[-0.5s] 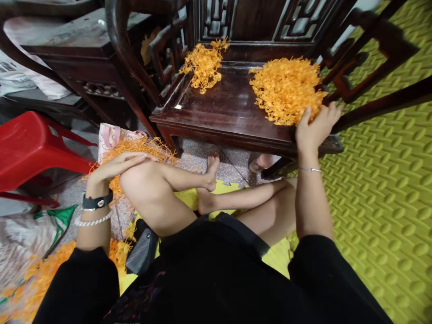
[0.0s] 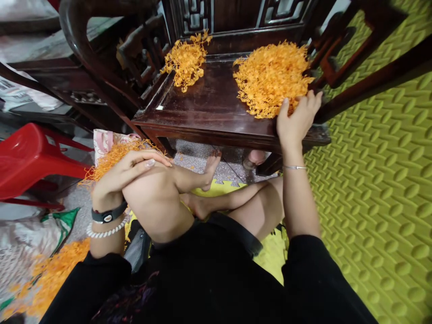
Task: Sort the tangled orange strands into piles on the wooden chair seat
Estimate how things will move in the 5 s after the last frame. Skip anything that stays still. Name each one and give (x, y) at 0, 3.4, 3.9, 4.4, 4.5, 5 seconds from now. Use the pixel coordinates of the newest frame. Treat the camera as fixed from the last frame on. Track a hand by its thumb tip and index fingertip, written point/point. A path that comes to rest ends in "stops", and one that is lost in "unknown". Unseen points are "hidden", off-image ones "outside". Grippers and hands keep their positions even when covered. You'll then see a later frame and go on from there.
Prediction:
small curled orange strand: hidden (160, 188) (147, 205) (149, 141) (161, 116) (292, 67)
left hand: (154, 163)/(167, 168) (164, 184)/(163, 185) (142, 197)/(145, 206) (145, 127)/(148, 136) (165, 105)/(162, 109) (288, 70)/(297, 70)

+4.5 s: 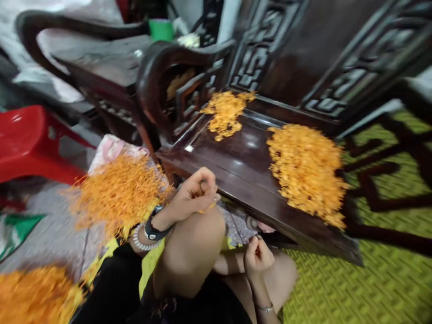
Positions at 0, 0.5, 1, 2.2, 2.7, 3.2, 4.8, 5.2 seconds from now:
small curled orange strand: (208, 206) (337, 174) hidden hidden hidden hidden hidden hidden
long branched orange sprig: hidden hidden hidden (225, 112) (227, 92) (240, 74) (285, 209) (300, 231)
left hand: (219, 198)/(209, 192) (332, 176)/(339, 178) (330, 147)/(339, 149) (229, 113)/(225, 110) (232, 72)/(227, 81) (221, 0)/(241, 37) outside/(348, 139) unknown
right hand: (253, 238)/(248, 246) (343, 192)/(338, 194) (305, 199)/(315, 189) (301, 203)/(313, 187) (274, 179)/(282, 164) (213, 129)/(215, 126) (279, 247)/(273, 209) (394, 241)/(349, 257)

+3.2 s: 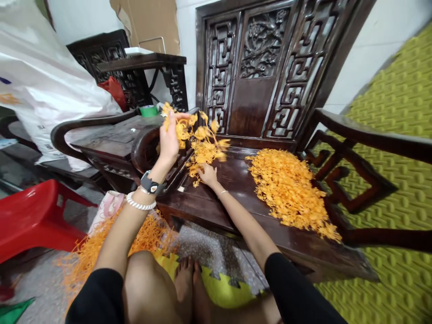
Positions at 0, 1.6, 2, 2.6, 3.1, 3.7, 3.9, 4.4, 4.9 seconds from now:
long branched orange sprig: (194, 137) (228, 223) (247, 238) (295, 265) (313, 289) outside outside outside (243, 294)
left hand: (171, 112)/(189, 119) (257, 136)/(248, 169) unknown
right hand: (196, 168)/(197, 165) (234, 256)/(229, 226) (295, 229)/(283, 251) (362, 258)/(324, 251) (354, 250)/(343, 260) (360, 267)/(367, 289) unknown

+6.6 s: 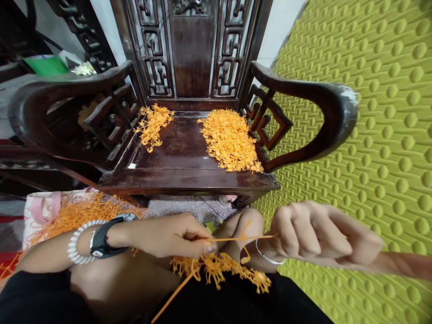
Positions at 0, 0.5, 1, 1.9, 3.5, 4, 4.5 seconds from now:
long branched orange sprig: (209, 261) (203, 262) (194, 244) (187, 212) (180, 213) (174, 204) (166, 196)
small orange tuft: hidden hidden hidden hidden (241, 136) (246, 131) (253, 127)
left hand: (216, 251)/(187, 247) (205, 253)/(178, 251) (198, 222)/(180, 237) (193, 191)/(189, 210) (183, 198)/(183, 216) (176, 179)/(166, 201) (165, 164)/(162, 183)

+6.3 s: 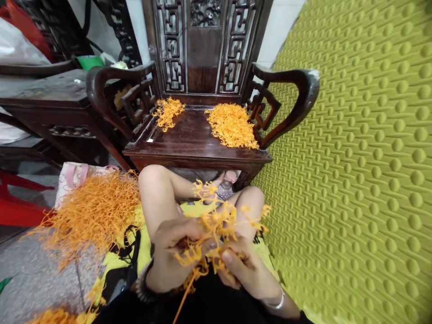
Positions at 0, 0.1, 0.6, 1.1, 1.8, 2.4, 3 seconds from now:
long branched orange sprig: (215, 236) (223, 231) (218, 213) (187, 207) (185, 158) (147, 144) (163, 159)
left hand: (217, 237)/(204, 252) (227, 236)/(212, 244) (220, 222)/(206, 223) (193, 188)/(189, 202) (187, 146)/(185, 161) (140, 126)/(146, 143) (163, 142)/(167, 155)
right hand: (223, 253)/(235, 284) (230, 247)/(237, 292) (218, 232)/(225, 270) (205, 201)/(207, 219) (198, 164)/(206, 174) (229, 123)/(230, 134) (179, 148)/(192, 156)

